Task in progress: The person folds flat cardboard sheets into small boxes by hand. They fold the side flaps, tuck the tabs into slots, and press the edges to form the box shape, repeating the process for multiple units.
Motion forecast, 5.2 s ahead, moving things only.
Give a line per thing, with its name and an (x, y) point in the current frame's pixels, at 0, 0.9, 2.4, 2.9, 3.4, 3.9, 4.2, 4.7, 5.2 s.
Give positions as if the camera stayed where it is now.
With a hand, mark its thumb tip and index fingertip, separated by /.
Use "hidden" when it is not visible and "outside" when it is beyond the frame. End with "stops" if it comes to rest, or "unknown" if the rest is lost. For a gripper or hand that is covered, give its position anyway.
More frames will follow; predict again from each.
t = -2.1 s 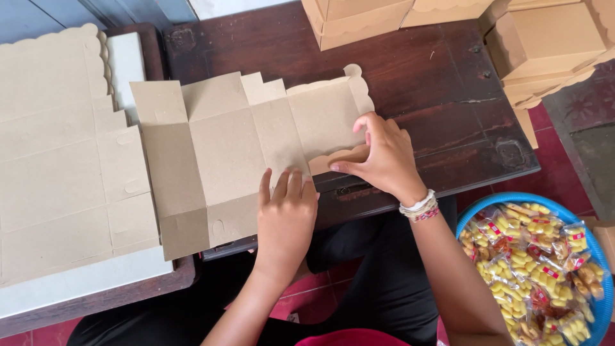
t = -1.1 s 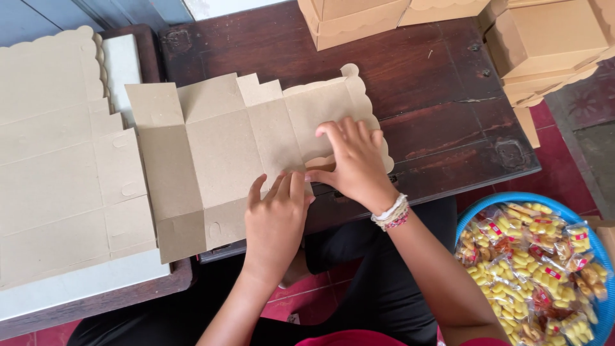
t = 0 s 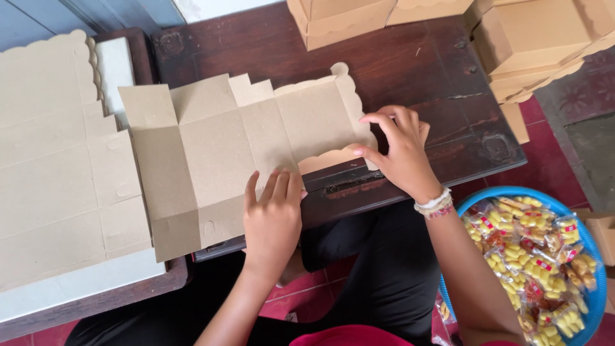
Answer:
die-cut brown cardboard box sheet: (237, 153) (256, 153) (222, 135) stops
left hand: (305, 191)/(297, 179) (267, 213)/(268, 196) (325, 178)/(331, 179) (324, 182)/(326, 185) (325, 188)/(331, 184) (326, 186)/(337, 178) (327, 186)/(334, 180) (326, 189)/(331, 183) (325, 189)/(330, 185)
right hand: (352, 150)/(364, 124) (379, 182)/(368, 192) (346, 186)/(345, 179) (350, 174)/(349, 178) (345, 165)/(353, 166) (343, 168)/(351, 162) (342, 172)/(347, 165) (343, 174)/(344, 156) (337, 175)/(343, 146)

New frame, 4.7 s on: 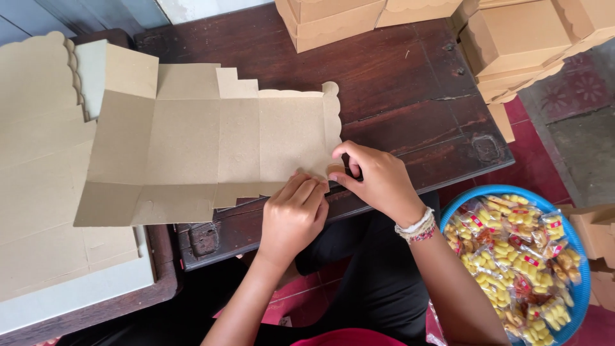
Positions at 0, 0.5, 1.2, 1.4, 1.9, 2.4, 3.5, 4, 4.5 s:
die-cut brown cardboard box sheet: (210, 140) (209, 141) (209, 141) (208, 141) (216, 137) (222, 139) (227, 191) (343, 176) (371, 153)
left hand: (318, 192)/(323, 185) (317, 191)/(323, 188) (316, 193)/(319, 193) (316, 193)/(320, 191) (300, 199)/(315, 207) (246, 231)/(252, 241) (141, 306)/(134, 314) (243, 261)/(244, 243) (267, 233)/(268, 226)
right hand: (335, 176)/(335, 158) (329, 178)/(334, 148) (331, 178)/(339, 147) (333, 177)/(342, 148) (366, 153)/(359, 142) (351, 186)/(346, 190) (250, 294)/(254, 295) (280, 262)/(272, 260) (296, 220)/(293, 220)

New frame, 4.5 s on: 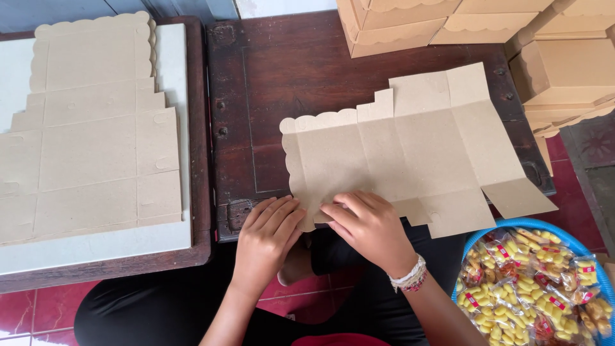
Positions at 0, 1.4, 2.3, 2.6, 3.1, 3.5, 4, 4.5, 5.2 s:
left hand: (301, 218)/(303, 212) (301, 212)/(292, 220) (297, 209)/(294, 209) (295, 210)/(303, 201) (290, 211)/(306, 200) (287, 209)/(303, 202) (289, 209)/(302, 203) (288, 208)/(302, 203) (283, 207)/(301, 201)
right hand: (329, 212)/(327, 211) (315, 211)/(318, 202) (313, 209)/(317, 201) (312, 208)/(315, 202) (308, 212)/(311, 198) (306, 215)/(310, 194) (293, 218)/(313, 189) (294, 218)/(313, 192) (289, 217)/(314, 193)

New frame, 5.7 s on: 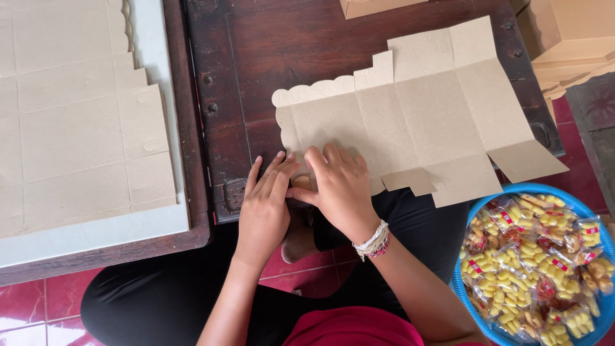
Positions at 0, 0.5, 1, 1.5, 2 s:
die-cut brown cardboard box sheet: (415, 124) (414, 121) (397, 116) (387, 122) (381, 122)
left hand: (280, 184)/(299, 165) (282, 186)/(300, 166) (305, 200)/(312, 190) (327, 206)/(311, 212) (236, 191)/(249, 179)
right hand: (291, 197)/(313, 167) (289, 196)/(303, 195) (335, 233)/(329, 225) (343, 243)/(358, 226) (402, 294)/(417, 276)

